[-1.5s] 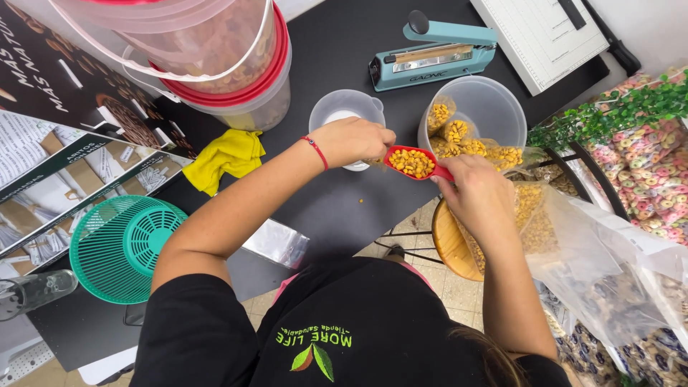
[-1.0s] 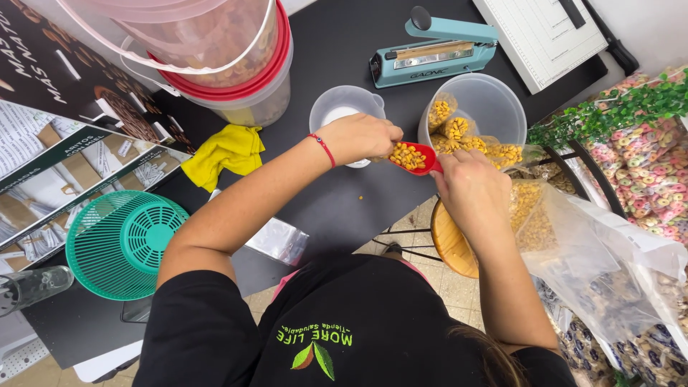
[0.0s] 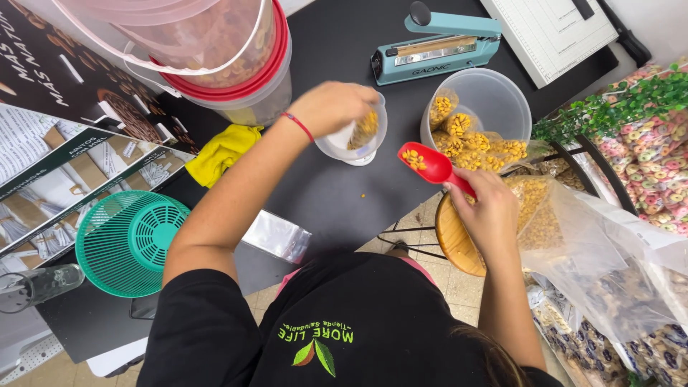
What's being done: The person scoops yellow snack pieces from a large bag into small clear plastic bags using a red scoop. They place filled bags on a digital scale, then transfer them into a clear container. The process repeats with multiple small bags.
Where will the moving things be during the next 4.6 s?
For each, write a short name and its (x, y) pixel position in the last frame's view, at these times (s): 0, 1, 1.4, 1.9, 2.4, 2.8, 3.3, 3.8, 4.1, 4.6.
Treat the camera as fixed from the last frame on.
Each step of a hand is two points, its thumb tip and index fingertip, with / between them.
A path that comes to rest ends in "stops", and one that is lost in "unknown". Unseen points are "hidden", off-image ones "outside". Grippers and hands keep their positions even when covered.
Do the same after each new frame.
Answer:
red plastic scoop: (432, 166) (426, 192) (408, 225) (409, 249) (429, 260) (417, 249) (431, 247) (461, 252) (478, 259) (480, 264)
small clear plastic snack bag: (363, 129) (353, 122) (353, 122) (353, 122) (346, 124) (352, 125) (359, 116) (481, 80) (562, 98) (507, 136)
left hand: (355, 116)/(356, 118) (330, 105)/(344, 72) (337, 223)/(343, 206) (323, 149)/(321, 133) (324, 92)/(322, 88) (326, 95)/(326, 100) (344, 87)/(339, 88) (493, 36)/(487, 27) (568, 65)/(597, 34) (509, 138)/(535, 110)
right hand: (450, 183)/(453, 174) (443, 212)/(447, 200) (422, 242)/(426, 229) (425, 264)/(428, 253) (441, 278)/(447, 267) (433, 266)/(438, 253) (449, 263)/(452, 250) (478, 269)/(483, 255) (496, 275)/(499, 261) (499, 276)/(501, 264)

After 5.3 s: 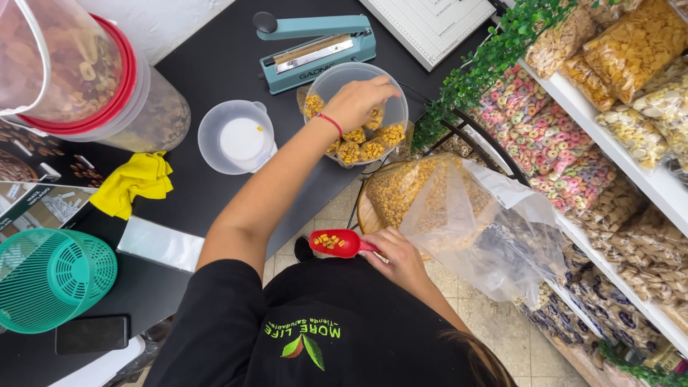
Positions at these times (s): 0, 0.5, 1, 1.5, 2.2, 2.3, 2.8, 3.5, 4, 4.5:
red plastic scoop: (340, 243) (340, 236) (340, 231) (343, 228) (347, 221) (345, 221) (338, 222) (334, 223) (325, 220) (310, 224)
small clear plastic snack bag: (373, 116) (370, 130) (368, 125) (363, 119) (364, 124) stops
left hand: (374, 104)/(394, 102) (376, 122)/(382, 131) (378, 116)/(385, 123) (382, 101)/(394, 109) (391, 125)/(394, 132) (388, 122)/(392, 129) (393, 112)/(396, 108) (401, 93)/(372, 115) (395, 91)/(373, 114) (267, 97)/(281, 77)
right hand: (361, 252)/(360, 241) (360, 250)/(360, 237) (361, 247)/(361, 235) (361, 244)/(362, 233) (363, 240)/(365, 229) (362, 240)/(364, 228) (358, 239)/(360, 228) (353, 244)/(355, 231) (347, 241)/(348, 228) (339, 242)/(341, 227)

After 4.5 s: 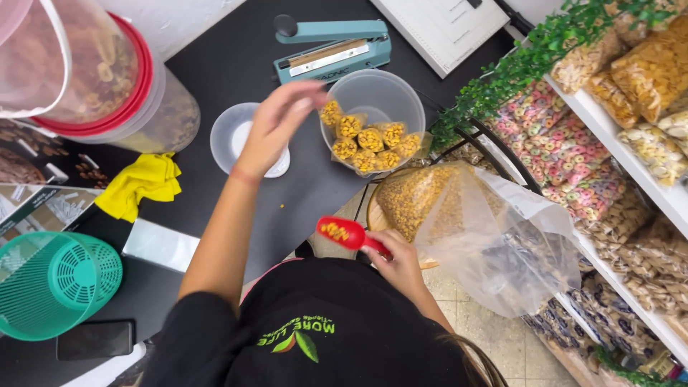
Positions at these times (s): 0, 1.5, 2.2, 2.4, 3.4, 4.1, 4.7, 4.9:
red plastic scoop: (346, 233) (272, 216) (303, 185) (294, 186) stops
small clear plastic snack bag: hidden (180, 244) (180, 244) (177, 250) (236, 251) (263, 230) (243, 263) (247, 260)
left hand: (307, 103)/(322, 83) (221, 266)/(220, 267) (218, 274)/(214, 276) (214, 275)/(205, 277) (218, 231)/(218, 231) (239, 234)/(246, 210) (256, 227)/(268, 210) (259, 231)/(272, 215)
right hand: (363, 249)/(365, 234) (304, 225)/(306, 212) (321, 201)/(328, 181) (311, 215)/(317, 193) (234, 237)/(222, 196) (246, 211)/(255, 214) (247, 278)/(243, 277) (246, 287)/(221, 273)

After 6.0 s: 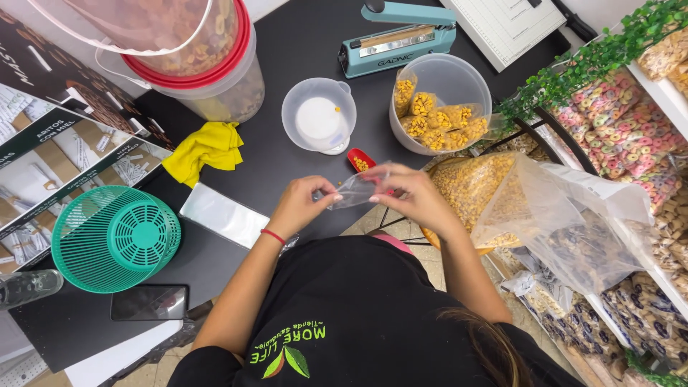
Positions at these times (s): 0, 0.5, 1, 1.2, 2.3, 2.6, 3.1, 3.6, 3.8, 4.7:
red plastic scoop: (362, 162) (362, 162) (362, 162) (362, 162) (362, 162) (362, 162) (359, 162) (365, 168) (371, 172) (382, 171)
small clear plastic snack bag: (360, 187) (340, 190) (313, 184) (313, 181) (294, 119) (287, 120) (284, 126) (327, 166) (335, 170) (344, 178)
left hand: (337, 198)/(336, 195) (319, 204)/(312, 201) (296, 204)/(287, 203) (294, 207)/(286, 206) (310, 139)/(311, 143) (304, 134)/(304, 138) (295, 150)/(290, 153) (313, 176)/(309, 175) (310, 175)/(306, 175) (318, 181)/(315, 181)
right hand: (367, 201)/(371, 200) (398, 177)/(408, 172) (338, 187)/(338, 186) (342, 183)/(345, 180) (342, 108)/(339, 108) (340, 110)/(342, 107) (369, 168)/(370, 164) (375, 192)/(380, 182) (384, 193)/(388, 185) (417, 173)/(416, 178)

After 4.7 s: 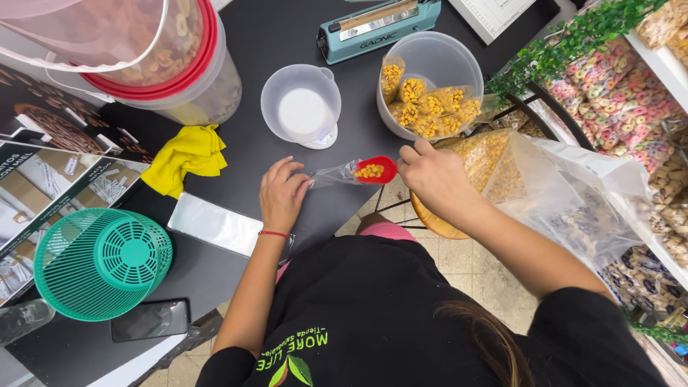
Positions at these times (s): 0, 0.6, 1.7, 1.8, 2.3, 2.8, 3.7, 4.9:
red plastic scoop: (377, 171) (403, 142) (483, 261) (482, 275) (619, 242) (527, 207) (493, 156) (515, 201)
small clear plastic snack bag: (337, 175) (351, 171) (435, 236) (440, 244) (469, 225) (482, 212) (512, 183) (515, 207)
left hand: (310, 181)/(307, 181) (327, 172)/(324, 172) (422, 228)/(419, 227) (429, 237)/(427, 236) (451, 221)/(447, 220) (569, 251)/(565, 246) (507, 194)/(498, 196) (496, 206)/(491, 208)
right hand: (413, 167)/(412, 173) (435, 173)/(435, 156) (457, 234)/(467, 228) (459, 243)/(468, 247) (611, 273)/(621, 277) (530, 212)/(535, 210) (500, 170)/(499, 165) (528, 212)/(527, 205)

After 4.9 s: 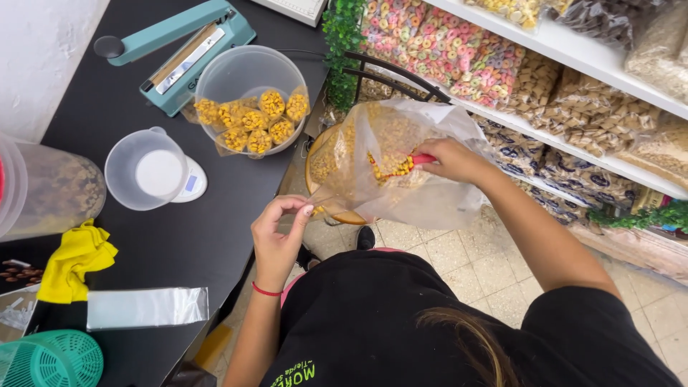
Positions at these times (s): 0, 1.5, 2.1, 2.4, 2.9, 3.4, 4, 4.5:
red plastic scoop: (400, 167) (440, 184) (423, 161) (444, 184) (458, 162) (530, 173) (403, 154) (366, 137)
small clear plastic snack bag: (331, 197) (398, 209) (404, 192) (409, 209) (407, 167) (396, 164) (319, 199) (325, 217)
left hand: (310, 205)/(307, 209) (390, 215)/(386, 209) (419, 187)/(406, 150) (440, 205)/(388, 157) (392, 183)/(383, 150) (408, 183)/(379, 147) (346, 211)/(325, 192) (350, 229)/(316, 207)
right hand: (416, 172)/(417, 164) (478, 178)/(464, 168) (482, 191)/(528, 92) (432, 191)/(406, 175) (446, 170)/(421, 156) (548, 178)/(475, 139) (413, 153)/(406, 153) (380, 134)/(378, 127)

